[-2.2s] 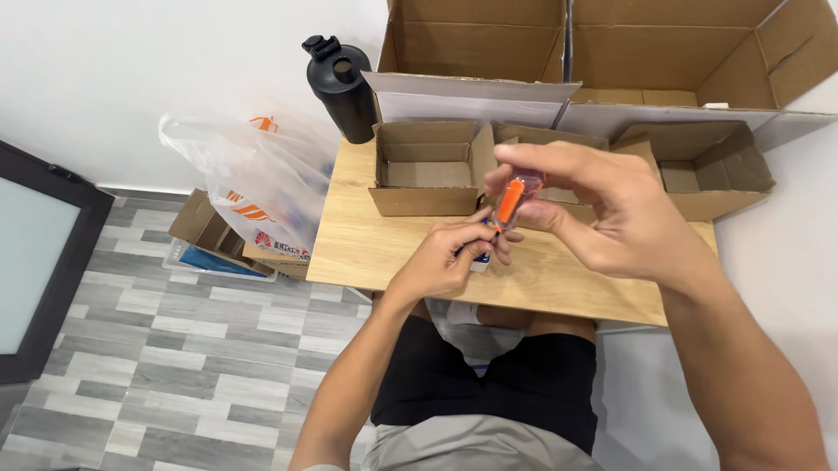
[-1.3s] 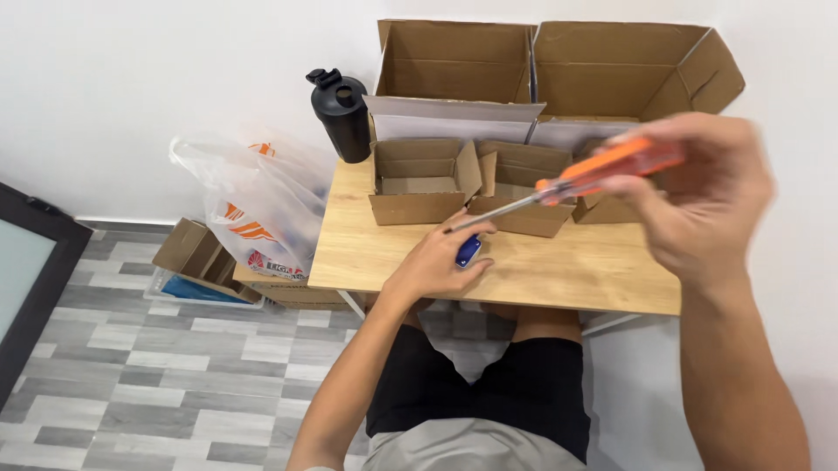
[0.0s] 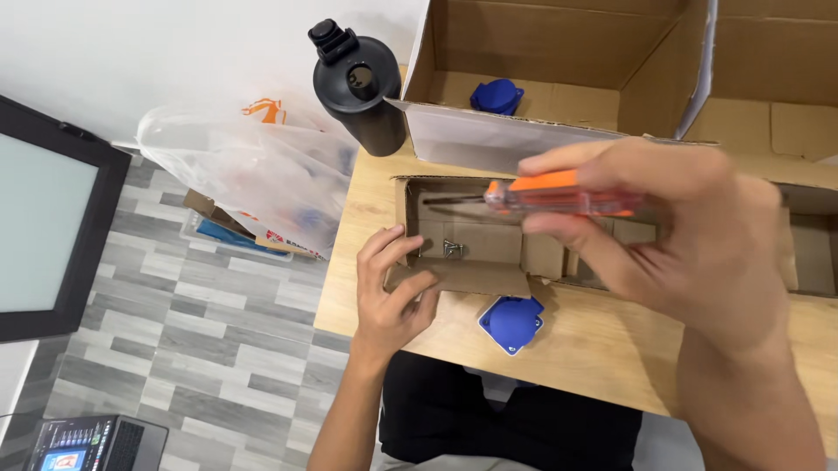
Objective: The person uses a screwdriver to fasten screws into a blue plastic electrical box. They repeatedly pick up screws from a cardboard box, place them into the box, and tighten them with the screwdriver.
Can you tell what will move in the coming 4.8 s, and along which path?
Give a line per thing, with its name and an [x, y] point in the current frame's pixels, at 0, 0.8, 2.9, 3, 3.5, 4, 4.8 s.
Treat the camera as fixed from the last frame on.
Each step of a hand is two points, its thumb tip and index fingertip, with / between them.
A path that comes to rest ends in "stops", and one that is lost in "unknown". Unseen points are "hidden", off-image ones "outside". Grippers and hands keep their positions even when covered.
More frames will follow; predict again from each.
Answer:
orange-handled screwdriver: [530, 198] [536, 188] hidden [693, 295] [545, 378] [524, 375] [518, 370]
small silver screw: hidden hidden [469, 266] [472, 293] [485, 380] [494, 379] hidden
left hand: [424, 273]/[434, 279] [431, 271]/[437, 274] [471, 271]/[475, 260] [482, 303]/[486, 281] [516, 393]/[485, 322] [511, 368]/[476, 313] [489, 346]/[482, 306]

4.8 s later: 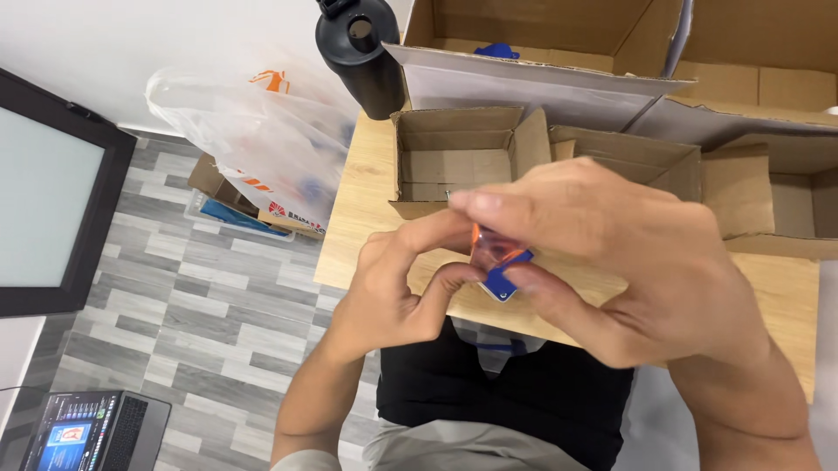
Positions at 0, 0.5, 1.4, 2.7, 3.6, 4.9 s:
orange-handled screwdriver: [495, 249] [502, 247] [517, 262] [539, 280] [535, 261] [531, 257]
blue plastic electrical box: [503, 273] [507, 266] [500, 266] [508, 254] stops
left hand: [475, 262]/[468, 220] [494, 300]/[505, 242] [520, 294]/[500, 238] [515, 287]/[493, 238] [503, 284]/[494, 240] [500, 278]/[495, 239]
right hand: [513, 258]/[490, 211] [475, 264]/[473, 210] [508, 272]/[505, 224] [495, 284]/[498, 248] [546, 278]/[498, 276] [516, 284]/[483, 268]

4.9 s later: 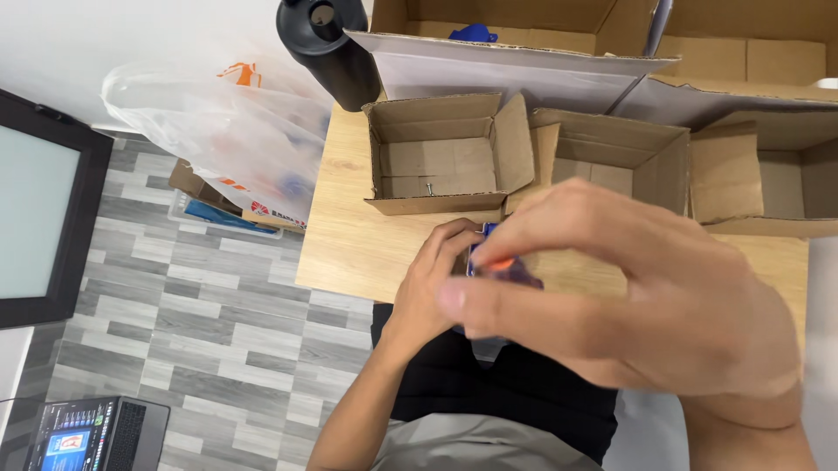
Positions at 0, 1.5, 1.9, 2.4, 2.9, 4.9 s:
orange-handled screwdriver: [505, 271] [505, 299] [519, 309] [528, 321] [509, 310] [587, 151]
small cardboard box of screws: [443, 154] [443, 154] [443, 154] [443, 154] [443, 154] [439, 181]
left hand: [486, 277]/[479, 237] [500, 288]/[475, 237] [499, 284]/[478, 237] [498, 283]/[478, 238] [500, 288]/[472, 237] [394, 222]/[393, 224]
right hand: [492, 298]/[452, 287] [493, 320]/[457, 261] [464, 328]/[475, 281] [494, 331]/[483, 284] [517, 312]/[462, 265] [605, 182]/[613, 106]

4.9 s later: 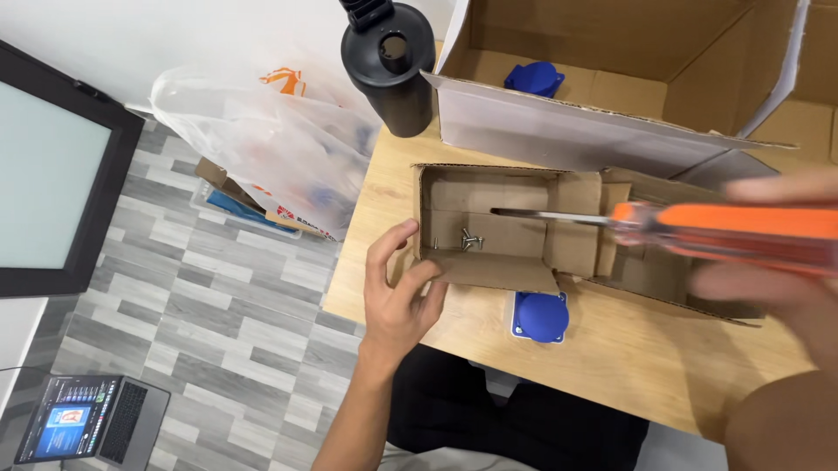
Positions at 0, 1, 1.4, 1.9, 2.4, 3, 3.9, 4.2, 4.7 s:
orange-handled screwdriver: [668, 228] [597, 208] [683, 197] [717, 203] [706, 212] [669, 310] [684, 341] [609, 355] [560, 378]
blue plastic electrical box: [540, 315] [540, 315] [540, 315] [540, 315] [540, 315] [540, 315] [533, 314] [525, 306] [517, 302]
small silver screw: hidden [470, 224] [477, 203] [476, 198] [470, 197] [485, 224] [534, 327] [509, 345] [501, 345]
left hand: [436, 264]/[436, 268] [446, 271]/[435, 267] [471, 234]/[450, 205] [477, 194]/[481, 189] [469, 190]/[476, 188] [484, 216]/[488, 206] [550, 355]/[522, 277] [547, 350]/[509, 277] [539, 333]/[508, 279]
right hand: [686, 266]/[705, 185] [590, 243]/[623, 195] [712, 229]/[758, 160] [784, 246]/outside [752, 260]/[808, 173] [754, 379]/[727, 276] [674, 368]/[768, 296] [600, 389]/[674, 324] [555, 405]/[577, 353]

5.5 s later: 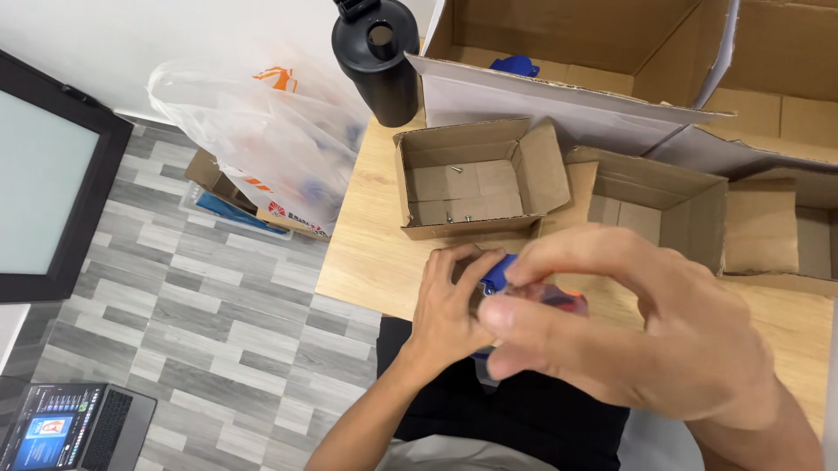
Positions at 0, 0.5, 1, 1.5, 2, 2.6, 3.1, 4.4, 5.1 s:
orange-handled screwdriver: [543, 301] [535, 337] [546, 334] [547, 306] [544, 310] [550, 313] [548, 310] [537, 310] [555, 321]
left hand: [508, 302]/[497, 254] [519, 319]/[512, 258] [522, 319]/[512, 258] [516, 307]/[507, 262] [519, 312]/[506, 263] [510, 305]/[510, 259] stops
right hand: [509, 315]/[494, 297] [493, 328]/[503, 294] [506, 329]/[511, 292] [507, 330]/[523, 284] [524, 330]/[528, 276] [541, 340]/[532, 282] [561, 325]/[538, 272] [516, 320]/[503, 266] [561, 344]/[516, 282]

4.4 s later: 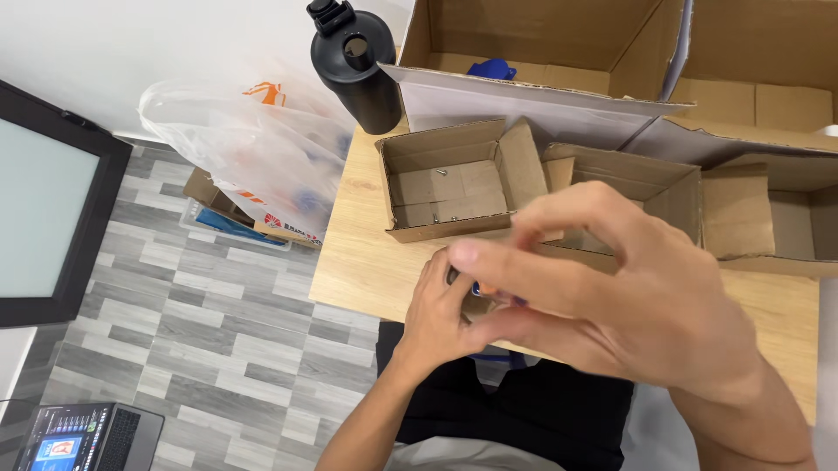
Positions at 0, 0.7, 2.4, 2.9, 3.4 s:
orange-handled screwdriver: [504, 297] [519, 306] hidden hidden [674, 304]
blue plastic electrical box: [484, 284] [484, 285] [394, 318] [173, 196] hidden
left hand: [499, 303]/[488, 265] [499, 300]/[485, 261] [418, 342]/[380, 290] [201, 190]/[159, 191] [186, 154]/[168, 142]
right hand: [487, 309]/[469, 257] [528, 328]/[479, 270] unknown

